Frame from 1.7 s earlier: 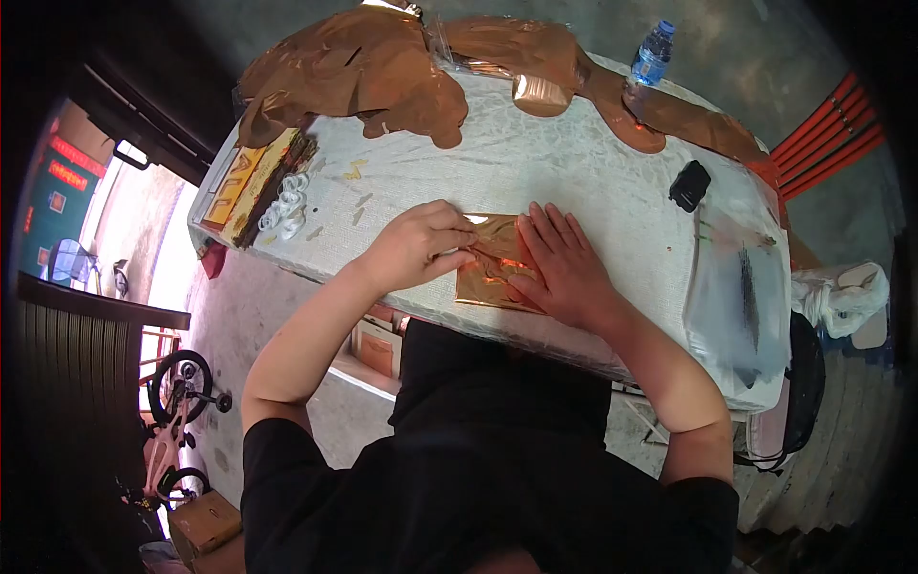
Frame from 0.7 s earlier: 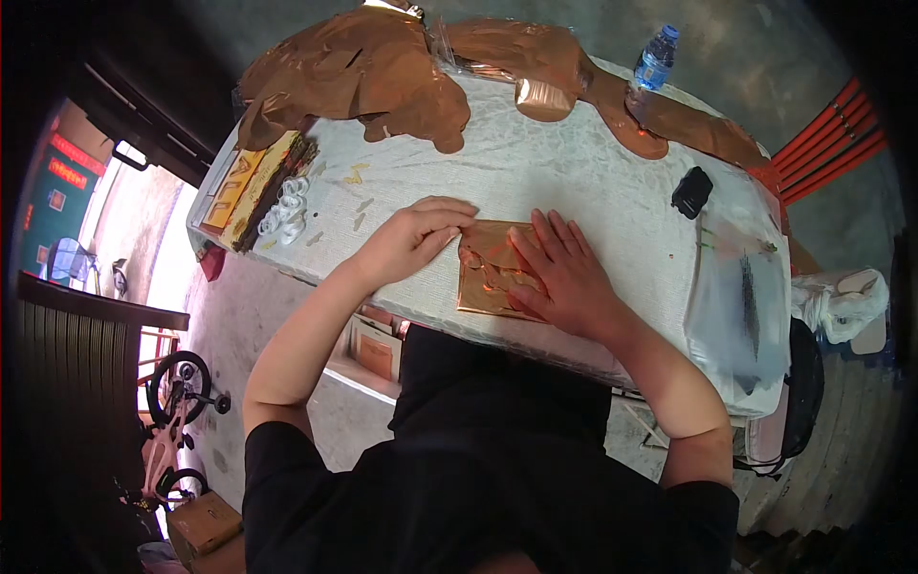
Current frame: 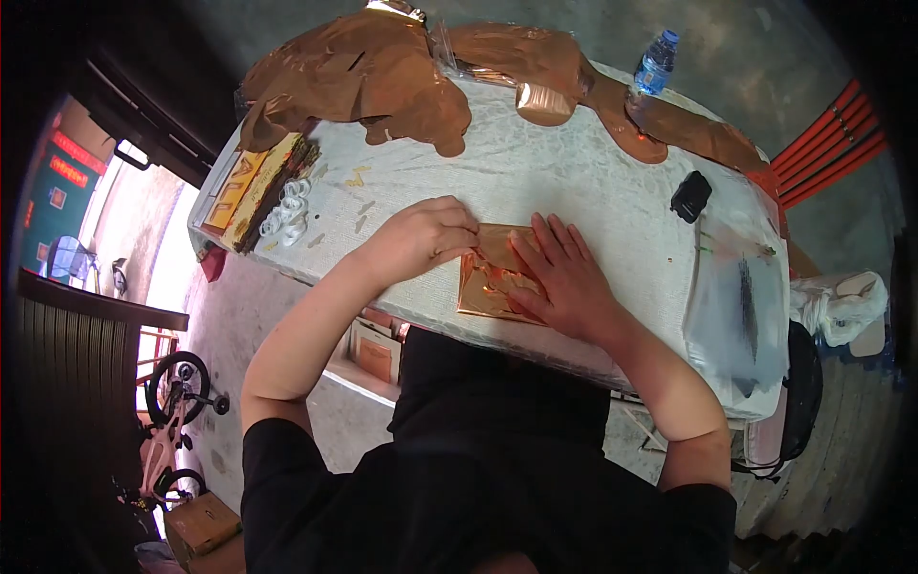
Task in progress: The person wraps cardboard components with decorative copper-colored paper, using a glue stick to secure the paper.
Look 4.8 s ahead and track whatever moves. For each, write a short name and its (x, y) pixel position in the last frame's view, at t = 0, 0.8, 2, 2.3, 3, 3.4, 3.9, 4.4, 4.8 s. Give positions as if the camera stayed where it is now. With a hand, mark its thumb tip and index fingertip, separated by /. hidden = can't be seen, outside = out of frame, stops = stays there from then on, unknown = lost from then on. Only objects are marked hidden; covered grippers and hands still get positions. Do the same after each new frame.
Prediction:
folded copper foil sheet: (501, 271) (501, 272) (501, 295) (500, 307) (519, 223) (549, 203) (577, 197) (564, 202) (565, 202)
left hand: (467, 255)/(476, 244) (466, 272)/(478, 249) (458, 341)/(480, 269) (452, 310)/(475, 283) (469, 253)/(473, 263) (506, 236)/(506, 250) (509, 229)/(519, 230) (262, 197)/(257, 198) (262, 191)/(256, 190)

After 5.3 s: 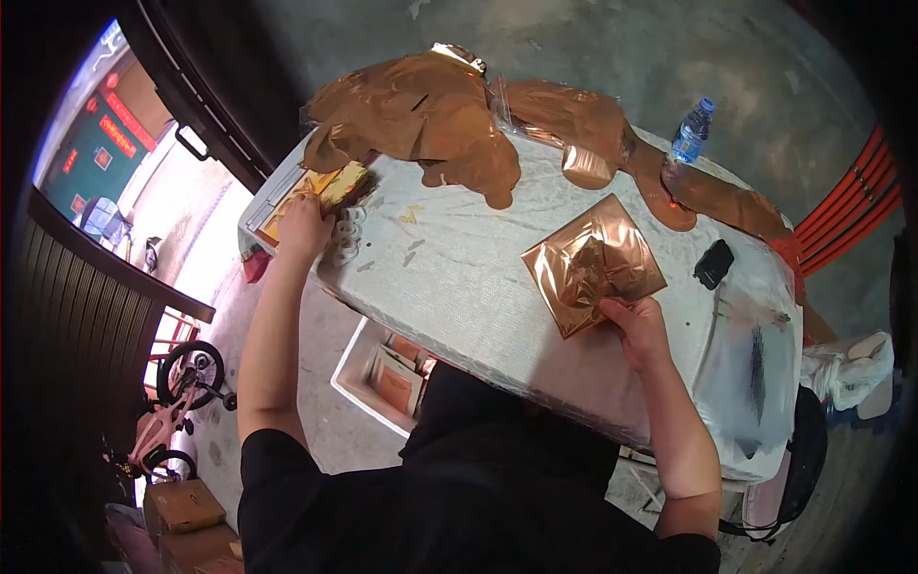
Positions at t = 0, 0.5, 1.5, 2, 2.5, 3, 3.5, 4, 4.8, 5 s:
folded copper foil sheet: (594, 265) (591, 268) (646, 244) (624, 250) (623, 250) (626, 251) (610, 256) (606, 257) (608, 255) (614, 253)
grey cardboard backing sheet: hidden hidden (512, 280) (531, 283) (521, 301) stops
grey cardboard backing sheet: hidden hidden (503, 268) (521, 272) (518, 246) (293, 184) (292, 204) stops
small white ribbon coil: hidden hidden hidden hidden hidden hidden hidden hidden (396, 224) (503, 268)
left hand: (326, 212)/(312, 210) (315, 201)/(308, 199) (453, 247)/(464, 231) (496, 236)/(483, 247) (476, 210)/(471, 228) (247, 194)/(244, 196) (329, 238)/(327, 239) (326, 252)/(321, 247) (383, 223)/(391, 225) (497, 273)/(499, 274)
right hand: (603, 304)/(599, 283) (600, 304)/(598, 284) (649, 283)/(645, 276) (626, 288)/(620, 281) (628, 285)/(622, 280) (633, 285)/(629, 281) (618, 291)/(613, 289) stops

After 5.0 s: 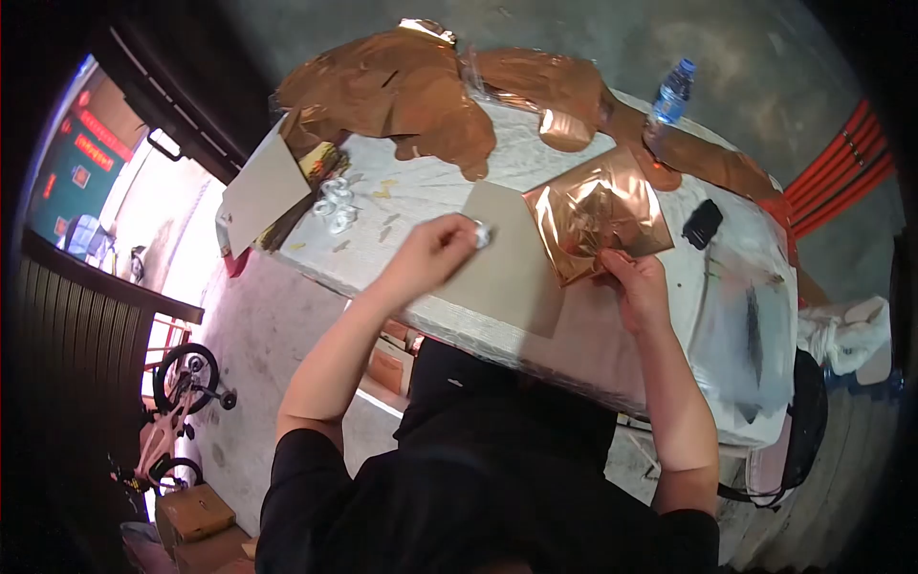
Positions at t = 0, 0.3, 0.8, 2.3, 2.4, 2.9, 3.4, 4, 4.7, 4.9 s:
folded copper foil sheet: (597, 214) (606, 214) (605, 214) (560, 275) stops
small white ribbon coil: (480, 235) (508, 246) (507, 248) hidden hidden hidden hidden hidden hidden hidden
left hand: (475, 240)/(477, 242) (480, 264)/(490, 246) (509, 244)/(508, 235) (539, 293)/(557, 262) (540, 297)/(561, 262) (539, 300)/(561, 263) (541, 304)/(556, 246) (511, 315)/(530, 239) (540, 323)/(560, 307) (538, 320)/(560, 303)
right hand: (605, 253)/(597, 248) (613, 251)/(607, 243) (612, 251)/(607, 243) (579, 286)/(575, 276) (578, 285)/(574, 270) (568, 297)/(588, 232) (563, 334)/(596, 245) unknown

